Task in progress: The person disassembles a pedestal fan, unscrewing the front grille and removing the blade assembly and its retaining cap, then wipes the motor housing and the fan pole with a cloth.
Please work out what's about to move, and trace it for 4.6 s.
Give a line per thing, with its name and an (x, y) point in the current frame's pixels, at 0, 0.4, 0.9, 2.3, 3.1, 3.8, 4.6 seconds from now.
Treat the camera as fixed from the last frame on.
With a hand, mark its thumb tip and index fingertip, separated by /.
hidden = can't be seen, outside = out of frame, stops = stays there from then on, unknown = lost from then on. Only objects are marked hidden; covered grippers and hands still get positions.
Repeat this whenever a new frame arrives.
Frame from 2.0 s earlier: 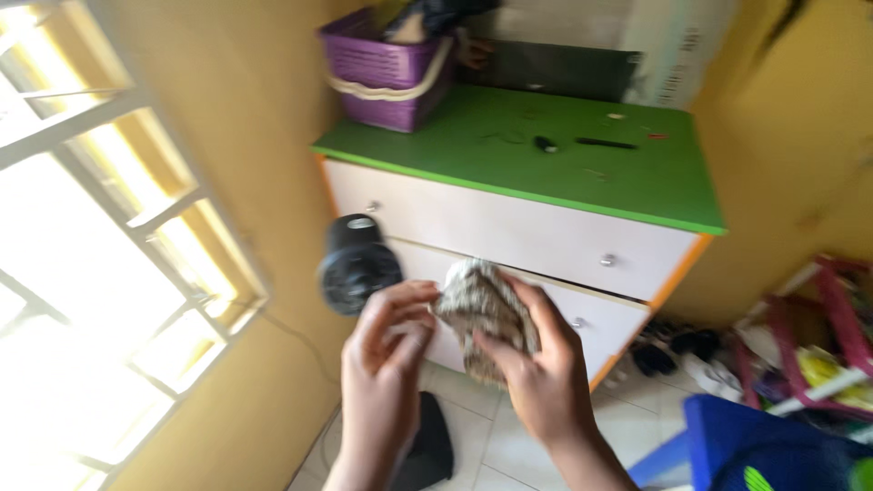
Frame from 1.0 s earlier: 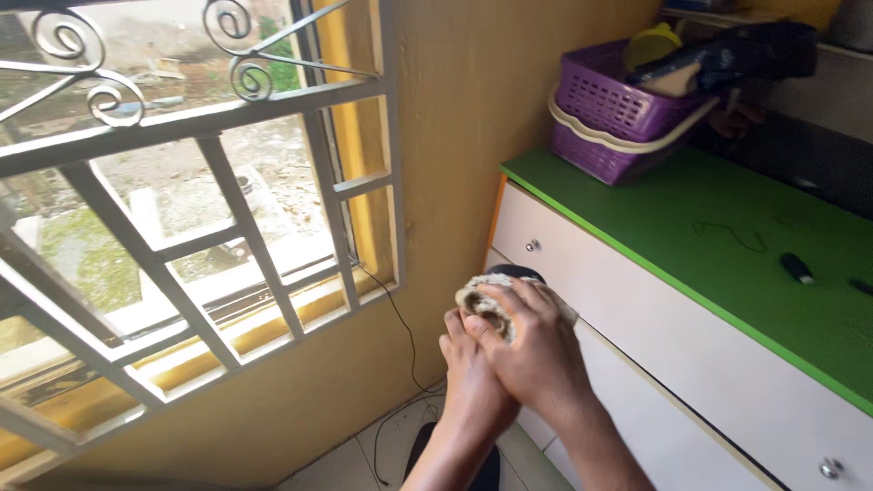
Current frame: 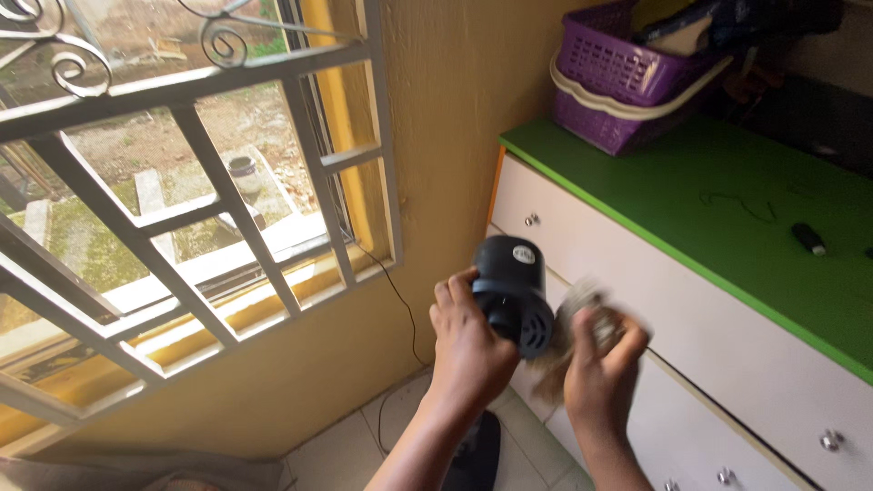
dirty off-white cloth: (578, 334) (572, 398) (568, 387) (545, 314) (453, 389) (524, 381) (526, 380)
black pedestal fan without blades: (511, 293) (504, 279) (509, 277) (509, 302) (514, 296) (507, 291) (531, 296)
left hand: (494, 328)/(468, 270) (497, 310)/(464, 254) (505, 318)/(469, 253) (519, 265)/(535, 285) (510, 269)/(513, 265) (507, 259)/(506, 261) (527, 278)/(487, 267)
right hand: (569, 327)/(585, 307) (559, 377)/(550, 357) (568, 384)/(564, 350) (531, 321)/(549, 301) (480, 364)/(500, 370) (538, 368)/(538, 359) (520, 376)/(573, 360)

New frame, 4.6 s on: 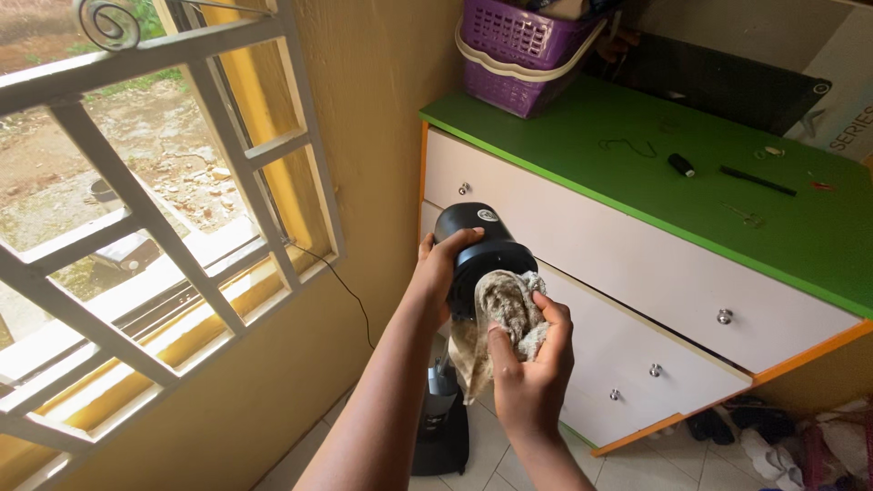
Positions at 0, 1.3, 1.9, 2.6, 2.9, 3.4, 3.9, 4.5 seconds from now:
dirty off-white cloth: (498, 322) (500, 340) (486, 359) (441, 419) (506, 349) (485, 339) (495, 404) (502, 371)
left hand: (476, 236)/(431, 237) (468, 228)/(436, 226) (467, 232)/(428, 234) (473, 235)/(430, 237) (464, 229)/(433, 230) (476, 238)/(436, 235) (464, 232)/(454, 232) (463, 235)/(475, 249)
right hand: (491, 321)/(533, 293) (515, 322)/(532, 293) (511, 319)/(523, 322) (451, 364)/(491, 313) (521, 321)/(530, 307) (488, 318)/(507, 305) (516, 343)/(531, 344) (512, 351)/(520, 337)

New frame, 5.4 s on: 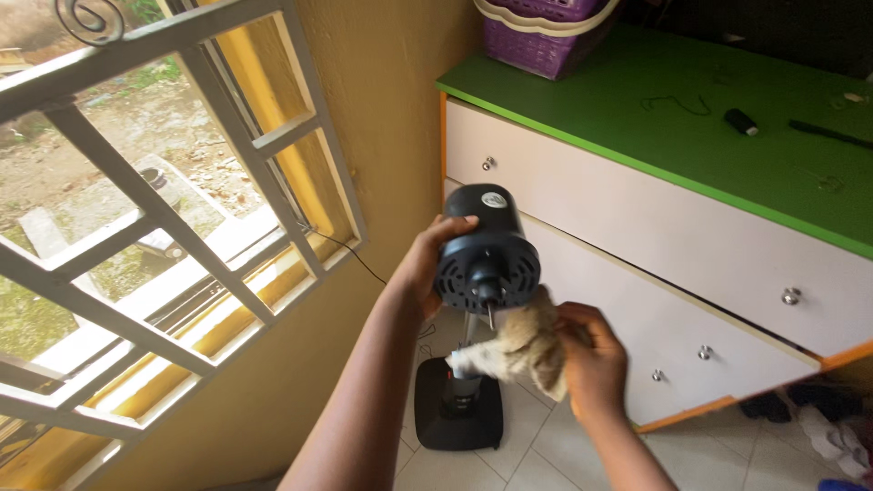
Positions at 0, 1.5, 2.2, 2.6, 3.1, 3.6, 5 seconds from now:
dirty off-white cloth: (527, 348) (493, 202) (447, 186) (472, 205) (441, 297) (441, 271) (456, 314)
black pedestal fan without blades: (487, 248) (471, 234) (490, 248) (505, 248) (495, 238) (492, 234) (484, 233)
left hand: (472, 222)/(459, 215) (523, 239)/(418, 210) (413, 199)/(406, 136) (456, 245)/(454, 208) (472, 315)/(477, 294) (493, 285)/(480, 261) (462, 316)/(457, 305)
right hand: (561, 323)/(560, 305) (508, 201)/(467, 209) (566, 107)/(531, 133) (554, 210)/(534, 212) (552, 211)/(540, 215) (540, 207)/(525, 211) (473, 288)/(474, 280)

